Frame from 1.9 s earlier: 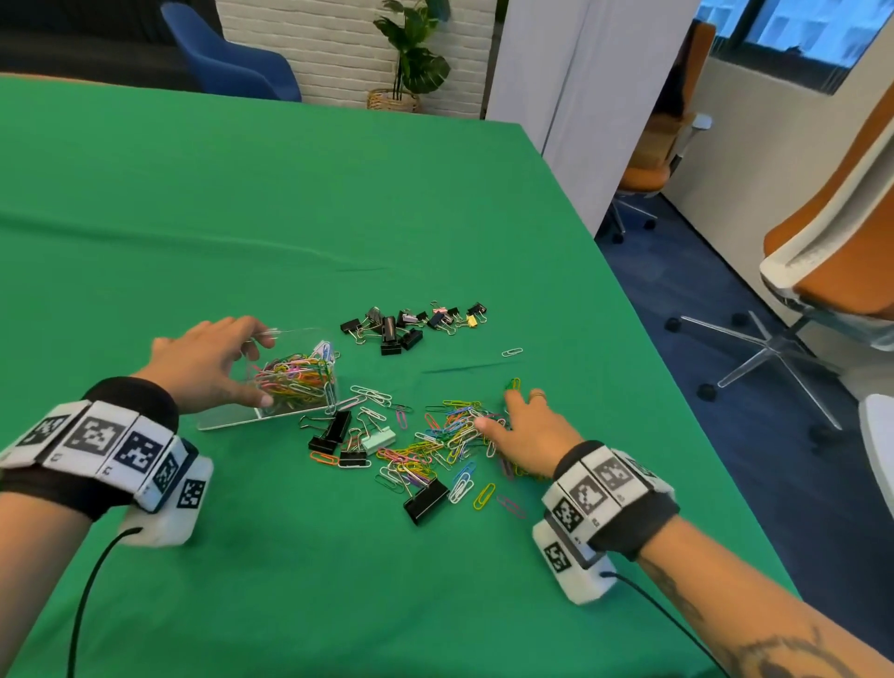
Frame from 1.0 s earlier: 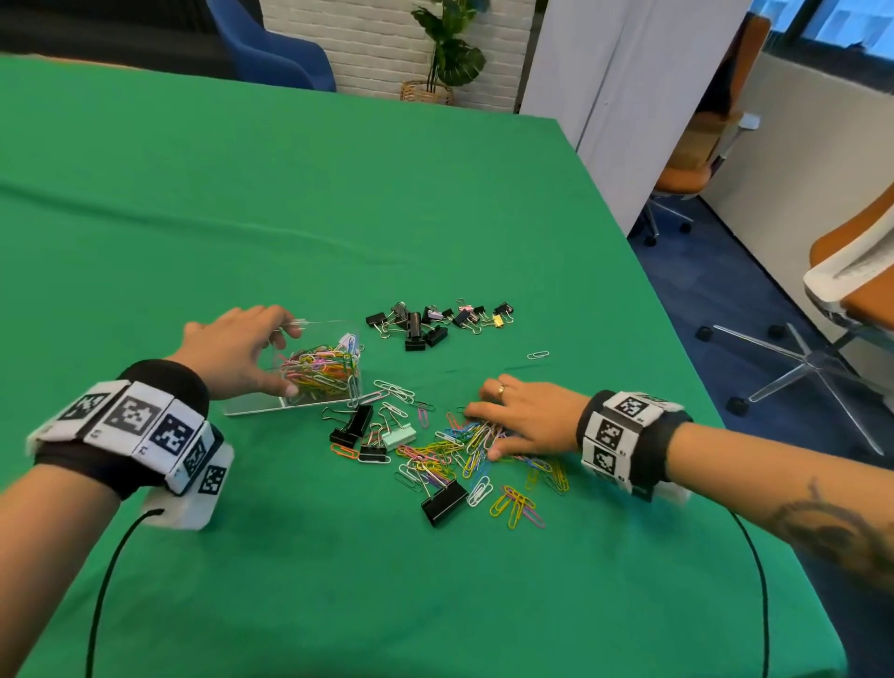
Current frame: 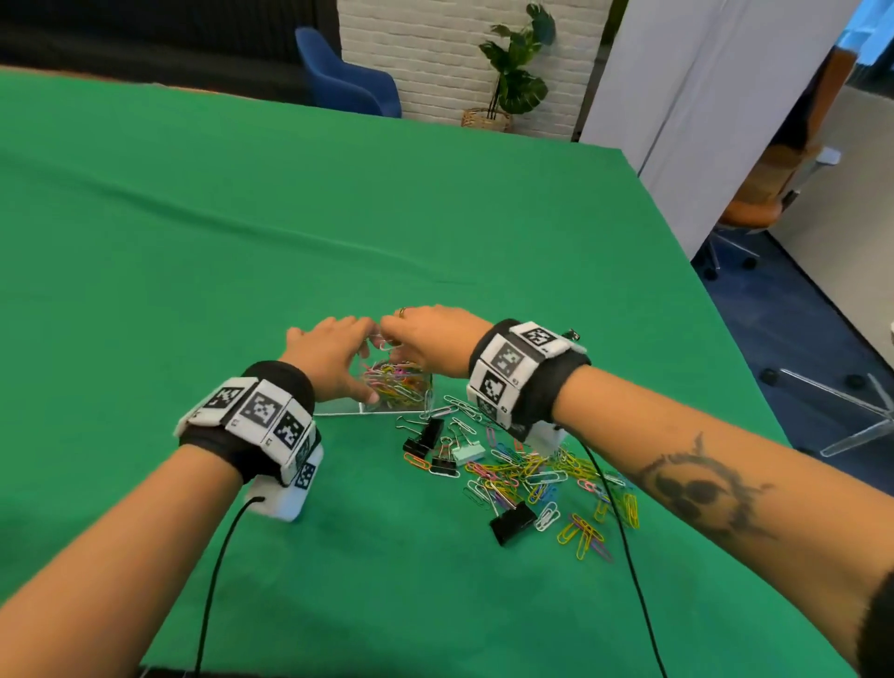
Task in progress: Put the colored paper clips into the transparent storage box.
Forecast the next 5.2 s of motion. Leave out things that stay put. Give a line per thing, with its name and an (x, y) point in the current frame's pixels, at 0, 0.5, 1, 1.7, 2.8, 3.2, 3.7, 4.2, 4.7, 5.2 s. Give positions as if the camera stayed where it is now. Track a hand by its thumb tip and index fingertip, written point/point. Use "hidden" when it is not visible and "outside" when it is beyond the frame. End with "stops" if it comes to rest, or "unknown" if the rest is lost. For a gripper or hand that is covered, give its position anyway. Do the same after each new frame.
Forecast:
small black binder clip: (444, 467) (444, 467) (444, 467) (444, 467) (444, 467) (444, 467) (439, 463) (458, 362) (446, 356) (446, 356)
right hand: (389, 348)/(385, 330) (395, 351)/(390, 316) (410, 408)/(434, 397) (411, 354)/(419, 342) (495, 488)/(474, 437) (486, 489)/(468, 453) (439, 464)/(434, 426) (468, 384)/(467, 367) (448, 455)/(456, 440) (461, 451)/(455, 451)

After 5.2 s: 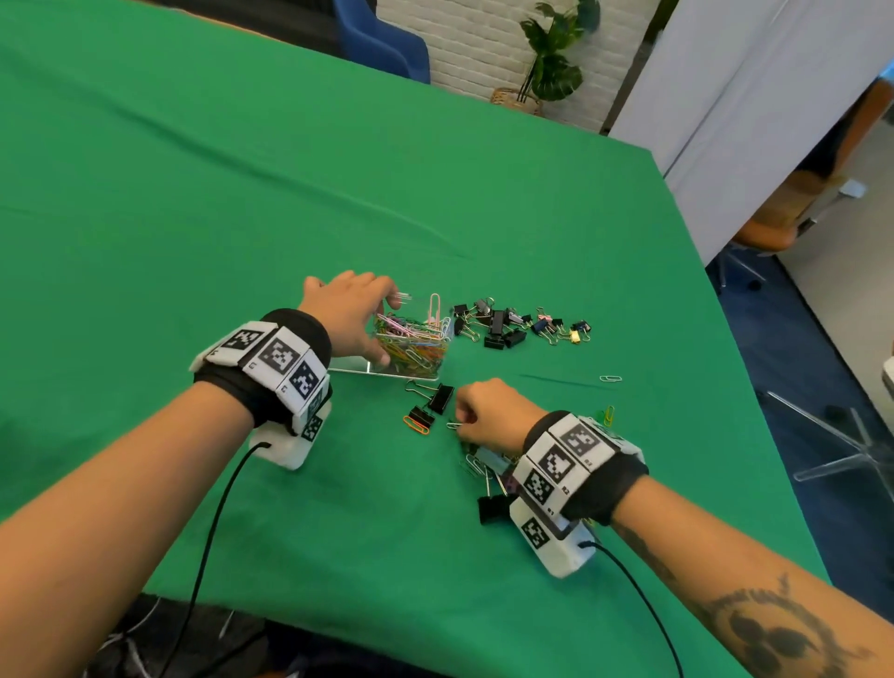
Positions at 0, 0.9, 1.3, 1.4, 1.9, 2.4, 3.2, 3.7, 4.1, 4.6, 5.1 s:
large black binder clip: (494, 509) (494, 509) (494, 509) (494, 509) (494, 509) (494, 509) (494, 509) (494, 509) (494, 509) (428, 487) (428, 487)
mint green binder clip: (490, 460) (490, 460) (490, 460) (490, 460) (490, 460) (490, 460) (442, 431) (436, 432) stops
left hand: (397, 356)/(399, 300) (397, 357)/(399, 300) (397, 357)/(397, 301) (396, 357)/(397, 302) (396, 358)/(397, 301) (423, 367)/(445, 268) (445, 433)/(451, 417) (491, 517)/(484, 457) (548, 563)/(548, 473) (448, 493)/(462, 461) (570, 523)/(564, 416)
right hand: (463, 423)/(458, 422) (428, 391)/(439, 382) (424, 415)/(416, 411) (427, 411)/(420, 414) (441, 309)/(429, 300) (546, 456)/(569, 410) (544, 472)/(553, 423) (656, 511)/(658, 511) (605, 533)/(606, 500) (603, 529)/(610, 506) (604, 524)/(610, 505)

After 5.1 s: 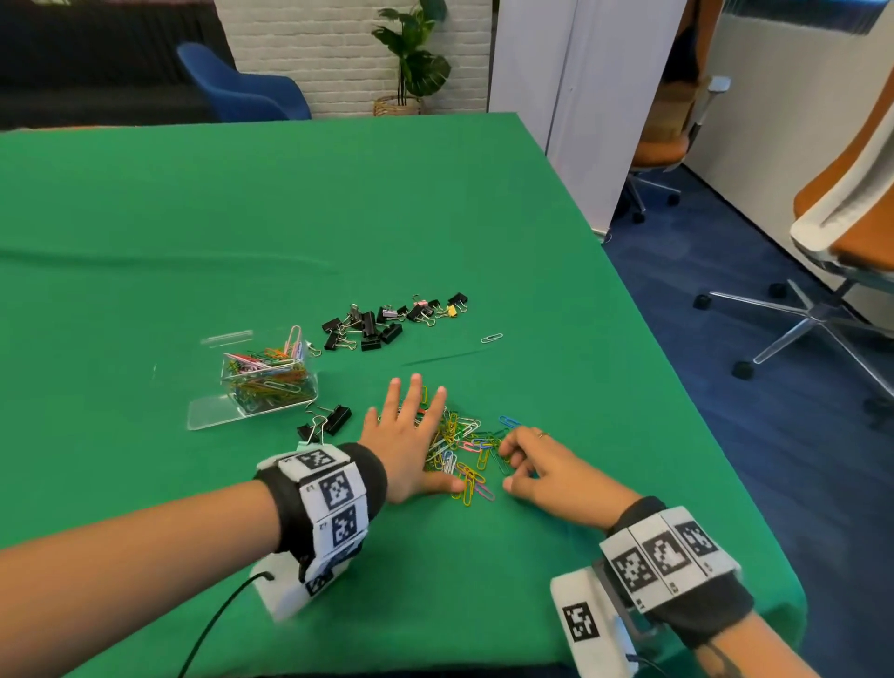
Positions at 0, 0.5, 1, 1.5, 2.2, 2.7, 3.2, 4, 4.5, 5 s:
bunch of colored paper clips: (447, 429) (453, 438) (380, 376) (243, 326) hidden hidden hidden hidden hidden hidden
left hand: (465, 485)/(442, 389) (439, 451)/(458, 421) (399, 395)/(402, 361) (281, 339)/(279, 313) (235, 339)/(247, 312) (264, 376)/(255, 326) (256, 373)/(251, 331) (214, 326)/(242, 328) (235, 354)/(247, 328) (208, 345)/(222, 319)
right hand: (500, 474)/(497, 455) (500, 474)/(498, 454) (504, 477)/(499, 458) (409, 421)/(404, 407) (286, 349)/(276, 320) (351, 315)/(337, 282) (384, 395)/(380, 393) (276, 439)/(283, 429) (255, 358)/(252, 361) (258, 313)/(268, 306)

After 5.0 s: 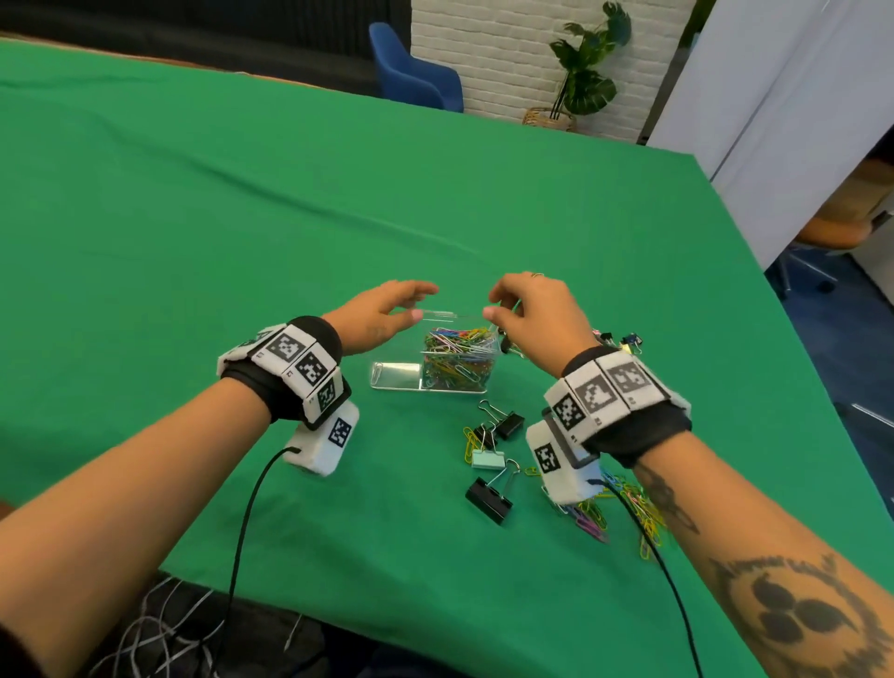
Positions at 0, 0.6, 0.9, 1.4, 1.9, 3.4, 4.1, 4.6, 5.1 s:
left hand: (423, 319)/(434, 298) (387, 374)/(402, 337) (360, 393)/(390, 364) (367, 377)/(377, 371) (385, 395)/(371, 355) (460, 384)/(452, 313) (473, 376)/(443, 325) stops
right hand: (485, 306)/(489, 300) (430, 404)/(424, 388) (411, 432)/(401, 415) (431, 439)/(416, 417) (447, 429)/(433, 415) (672, 397)/(662, 380) (567, 417)/(558, 415) (523, 477)/(507, 420) (511, 421)/(504, 396)

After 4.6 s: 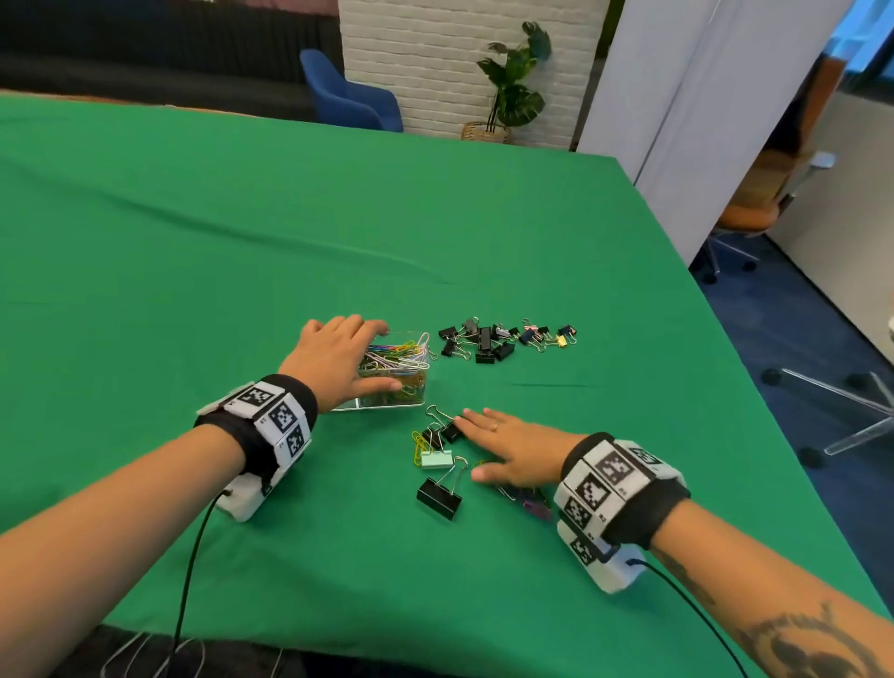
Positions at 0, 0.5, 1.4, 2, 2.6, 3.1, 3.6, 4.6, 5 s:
transparent storage box: (383, 375) (383, 375) (383, 375) (383, 375) (383, 375) (383, 375) (383, 375) (440, 399) (436, 399)
mint green binder clip: (436, 459) (436, 459) (450, 420) (437, 358) stops
medium black binder clip: (453, 429) (462, 415) (466, 391) (468, 375) (468, 375) (468, 375) (468, 375) hidden hidden
linked yellow paper clips: (419, 446) (419, 446) (419, 446) (405, 439) (421, 383) hidden hidden hidden hidden
small bunch of colored paper clips: hidden hidden hidden hidden hidden (522, 469) (516, 472) (549, 397) (445, 362)
left hand: (410, 378)/(385, 335) (408, 377)/(383, 333) (406, 381)/(383, 332) (409, 380)/(383, 334) (406, 384)/(382, 334) (404, 385)/(381, 320) (412, 388)/(379, 338) (465, 413)/(431, 363) (459, 419)/(425, 360)
right hand: (472, 471)/(454, 419) (457, 420)/(450, 397) (450, 409)/(453, 394) (411, 445)/(424, 443) (427, 402)/(435, 398) (465, 323)/(467, 316) (509, 495)/(486, 438) (530, 408)/(534, 399) (432, 365)/(436, 336)

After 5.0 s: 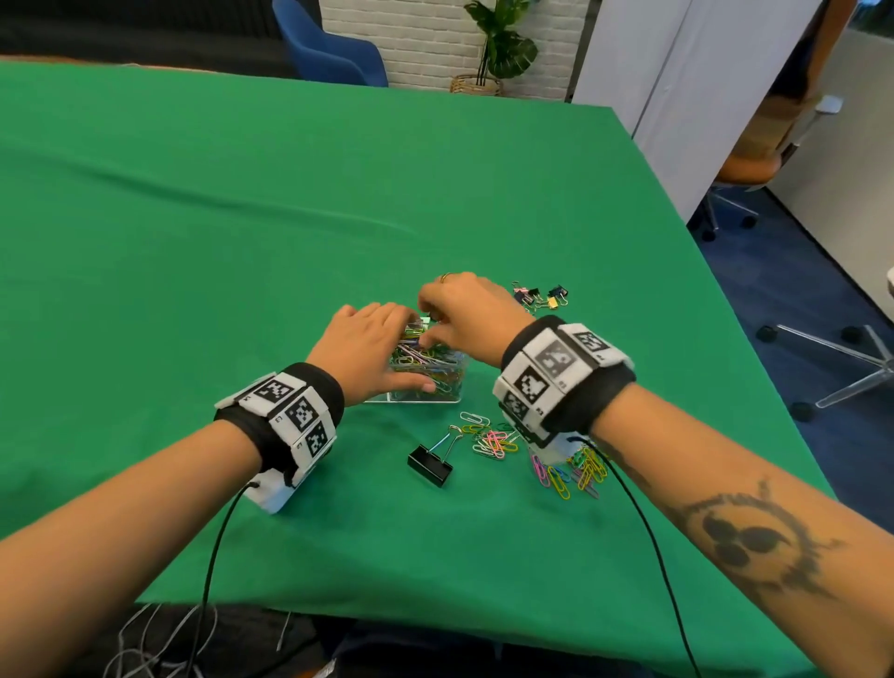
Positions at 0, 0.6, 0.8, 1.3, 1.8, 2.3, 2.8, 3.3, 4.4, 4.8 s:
bunch of colored paper clips: (562, 472) (562, 472) (555, 446) (553, 449) (553, 452) (555, 453) (562, 457) (485, 322) (448, 334) (433, 340)
left hand: (443, 385)/(408, 327) (513, 443)/(495, 384) (520, 478)/(508, 404) (519, 467)/(519, 401) (519, 461)/(536, 428) (529, 463)/(585, 429) (562, 450)/(566, 445) (495, 336)/(484, 308) (452, 341)/(450, 307) (425, 337)/(414, 314)
right hand: (414, 332)/(417, 301) (573, 464)/(600, 424) (544, 458)/(557, 410) (573, 447)/(601, 403) (572, 452)/(582, 410) (620, 460)/(617, 425) (629, 474)/(628, 438) (591, 433)/(590, 400) (445, 351)/(450, 316) (440, 357)/(460, 306)

